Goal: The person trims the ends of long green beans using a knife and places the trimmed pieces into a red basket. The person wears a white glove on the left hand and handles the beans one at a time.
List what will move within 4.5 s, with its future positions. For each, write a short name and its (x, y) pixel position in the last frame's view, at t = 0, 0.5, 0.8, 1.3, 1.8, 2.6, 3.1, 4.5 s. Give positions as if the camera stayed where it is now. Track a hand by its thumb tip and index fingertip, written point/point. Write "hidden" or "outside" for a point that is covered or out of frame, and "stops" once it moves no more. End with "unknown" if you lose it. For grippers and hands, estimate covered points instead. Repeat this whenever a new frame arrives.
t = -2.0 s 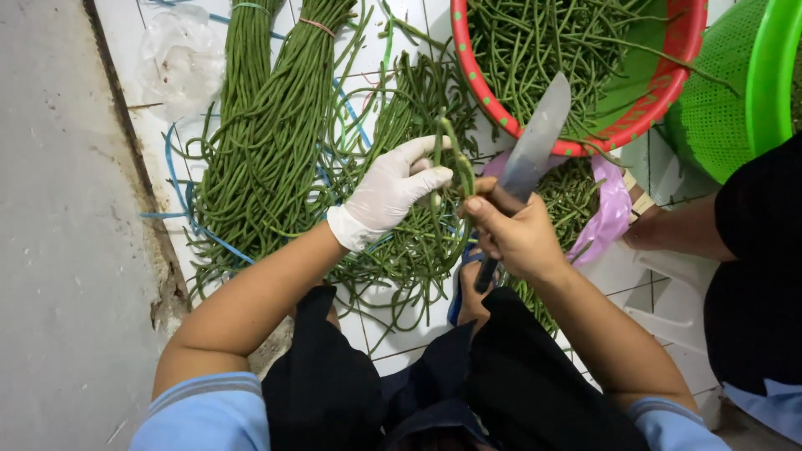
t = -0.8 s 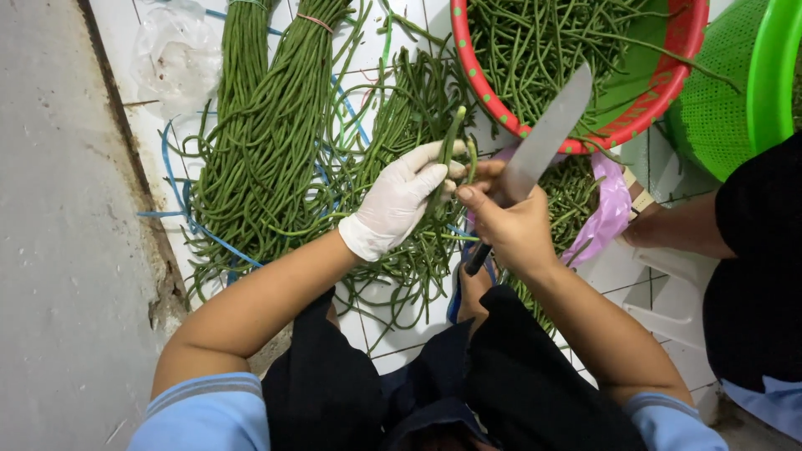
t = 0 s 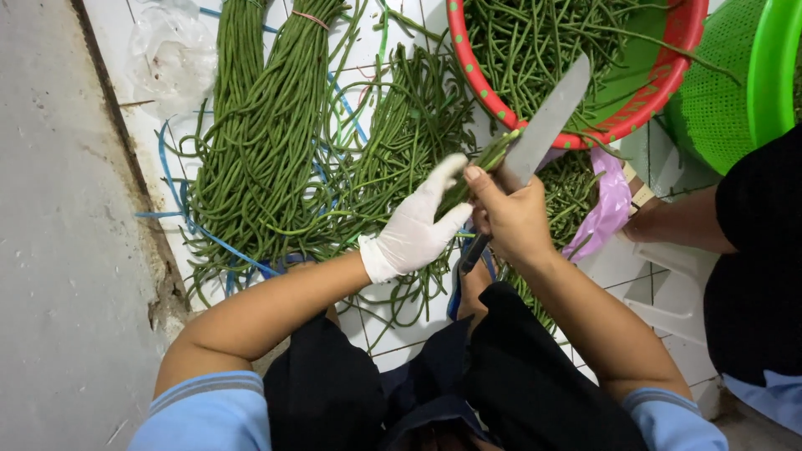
large kitchen knife with black handle: (524, 160) (537, 156) (478, 166) (481, 162) (479, 160) (487, 167) (492, 170) (509, 158)
handful of long green beans: (461, 185) (433, 168) (441, 183) (436, 195) (421, 189) (389, 110) (405, 112) (380, 107)
left hand: (467, 210)/(460, 155) (435, 173)/(454, 174) (446, 185)/(455, 188) (447, 189)/(448, 194) (434, 148)/(456, 161) (351, 58)/(359, 26) (416, 112)/(420, 93) (394, 106)/(405, 102)
right hand: (470, 169)/(472, 174) (562, 162)/(525, 124) (504, 179)/(460, 142) (506, 151)/(451, 171) (503, 135)/(469, 127) (450, 192)/(450, 182) (456, 197)/(456, 182) (478, 190)/(481, 175)

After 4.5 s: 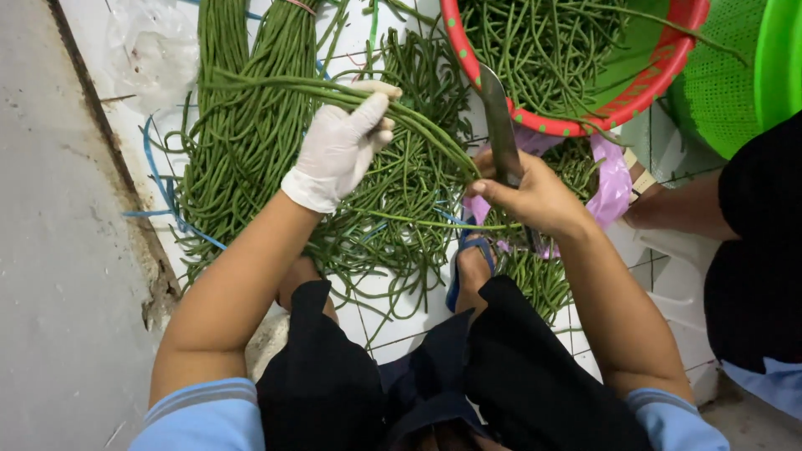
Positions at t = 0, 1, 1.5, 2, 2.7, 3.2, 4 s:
large kitchen knife with black handle: (505, 153) (523, 149) (540, 156) (535, 153) (532, 162) (492, 153) (513, 146)
handful of long green beans: (370, 103) (375, 111) (373, 94) (363, 86) (368, 87) (408, 140) (395, 142)
left hand: (383, 101)/(395, 97) (359, 109)/(374, 70) (366, 95)/(370, 57) (359, 76)/(358, 73) (341, 64)/(353, 82) (419, 145)/(439, 109) (419, 143)/(428, 116)
right hand: (474, 187)/(476, 170) (491, 183)/(489, 178) (509, 183)/(501, 179) (506, 177)/(491, 163) (502, 188)/(497, 176) (464, 182)/(458, 170) (475, 170)/(471, 158)

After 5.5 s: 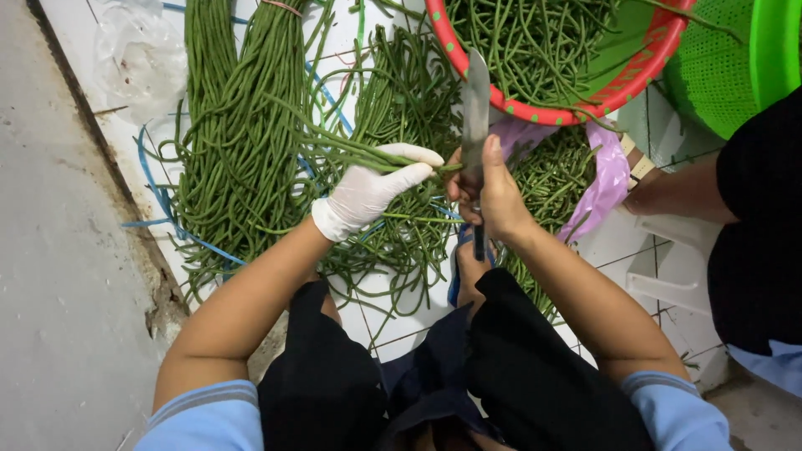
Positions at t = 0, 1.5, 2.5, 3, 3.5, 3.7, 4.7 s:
large kitchen knife with black handle: (474, 150) (466, 152) (513, 130) (479, 139) (522, 129) (530, 135) (510, 125)
handful of long green beans: (373, 155) (406, 156) (398, 160) (407, 158) (360, 123) (349, 108) (421, 148)
left hand: (433, 167)/(439, 155) (445, 170)/(447, 163) (433, 175)/(445, 166) (443, 187)/(453, 174) (386, 109)/(395, 98) (373, 102)/(379, 91) (454, 161)/(459, 154)
right hand: (497, 138)/(444, 167) (485, 172)/(449, 139) (539, 122)/(484, 121) (496, 144)/(458, 159) (549, 107)/(493, 103) (559, 121)/(513, 98) (531, 114)/(485, 134)

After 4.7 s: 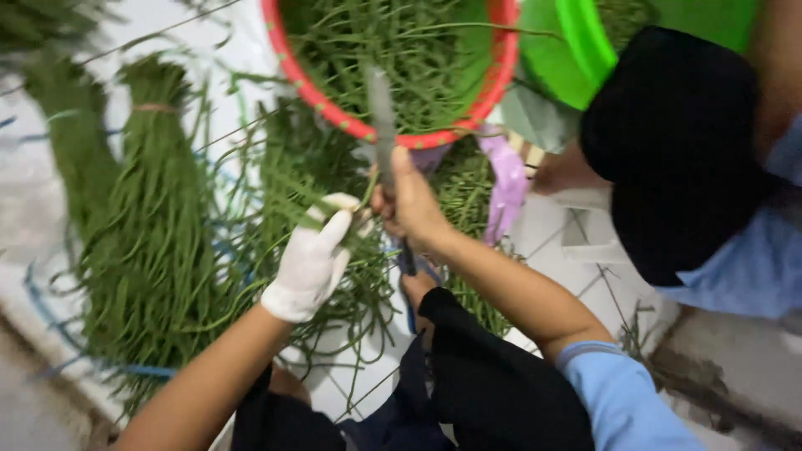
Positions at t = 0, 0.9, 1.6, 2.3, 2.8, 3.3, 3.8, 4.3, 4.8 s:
large kitchen knife with black handle: (387, 163) (384, 183) (378, 207) (368, 220) (355, 214) (398, 165) (405, 179) (399, 185) (379, 197)
handful of long green beans: (313, 207) (240, 202) (289, 201) (225, 191) (317, 214) (290, 206) (281, 203) (290, 218) (295, 225)
left hand: (348, 209)/(351, 201) (263, 190)/(270, 180) (286, 185)/(302, 181) (262, 181)/(269, 190) (358, 239)/(343, 220) (334, 219)/(328, 209) (321, 204)/(314, 199) (332, 227)/(324, 220) (336, 249)/(324, 230)
right hand: (399, 150)/(370, 176) (393, 185)/(372, 187) (364, 234)/(358, 214) (358, 230)/(348, 222) (343, 227)/(340, 223) (377, 183)/(371, 170) (437, 161)/(370, 199) (425, 171)/(374, 201) (395, 189)/(351, 197)

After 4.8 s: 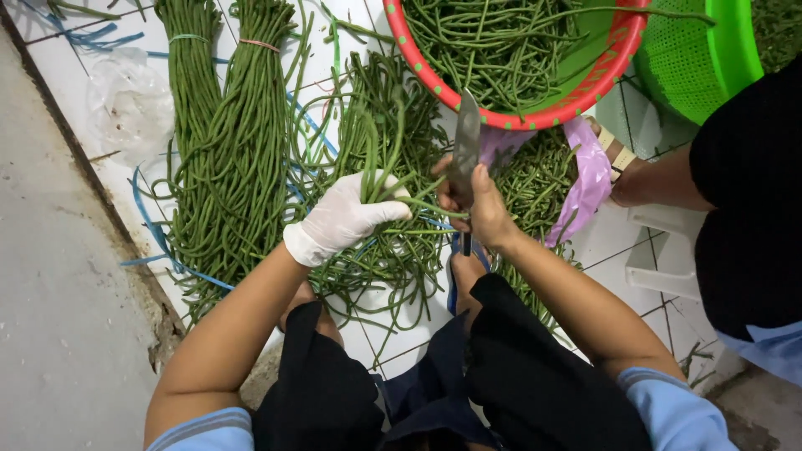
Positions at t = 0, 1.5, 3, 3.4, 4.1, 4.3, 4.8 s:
large kitchen knife with black handle: (465, 169) (499, 195) outside outside outside outside outside
handful of long green beans: (380, 179) (479, 4) hidden hidden hidden hidden hidden
left hand: (413, 210)/(406, 190) outside (285, 230)/(290, 218) (284, 230)/(287, 217) (292, 237)/(295, 224) (296, 234)/(300, 223) (299, 235)/(304, 223)
right hand: (486, 164)/(435, 163) (510, 186)/(479, 189) (501, 15)/(497, 15) (483, 17)/(498, 22) outside outside outside

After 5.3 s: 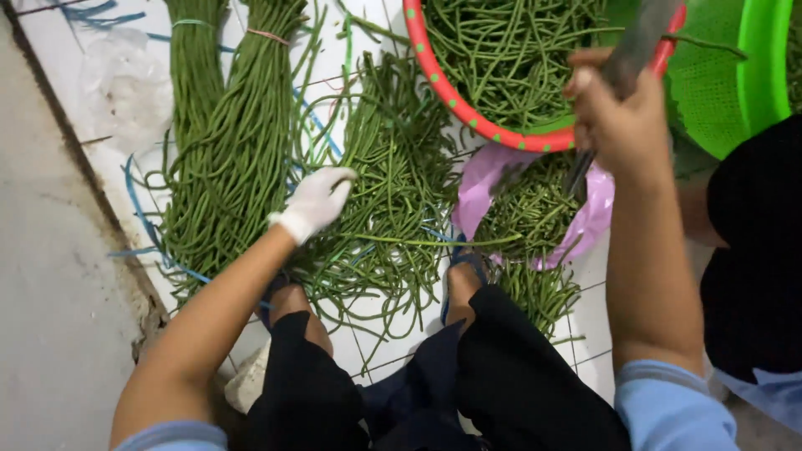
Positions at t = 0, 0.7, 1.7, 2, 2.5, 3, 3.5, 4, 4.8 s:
large kitchen knife with black handle: (623, 73) (392, 105) (488, 213) (475, 227) (484, 206) (478, 206) (480, 204) (474, 195) (455, 164)
few long green beans: hidden hidden (412, 186) (369, 168) (416, 162) (422, 171) (429, 192) (413, 222) (378, 168)
left hand: (346, 183)/(356, 177) (376, 198)/(382, 176) (358, 101)/(355, 75) (333, 100)/(328, 69) (394, 163)/(409, 140) (427, 165)/(446, 163) (439, 187)/(453, 197) (422, 221)/(422, 235) (385, 177)/(404, 177)
right hand: (576, 74)/(575, 63) (384, 115)/(397, 104) (442, 231)/(447, 222) (438, 248)/(438, 238) (442, 219)/(437, 206) (443, 217)/(440, 208) (509, 209)/(459, 159) (509, 190)/(443, 207) (468, 159)/(438, 131)

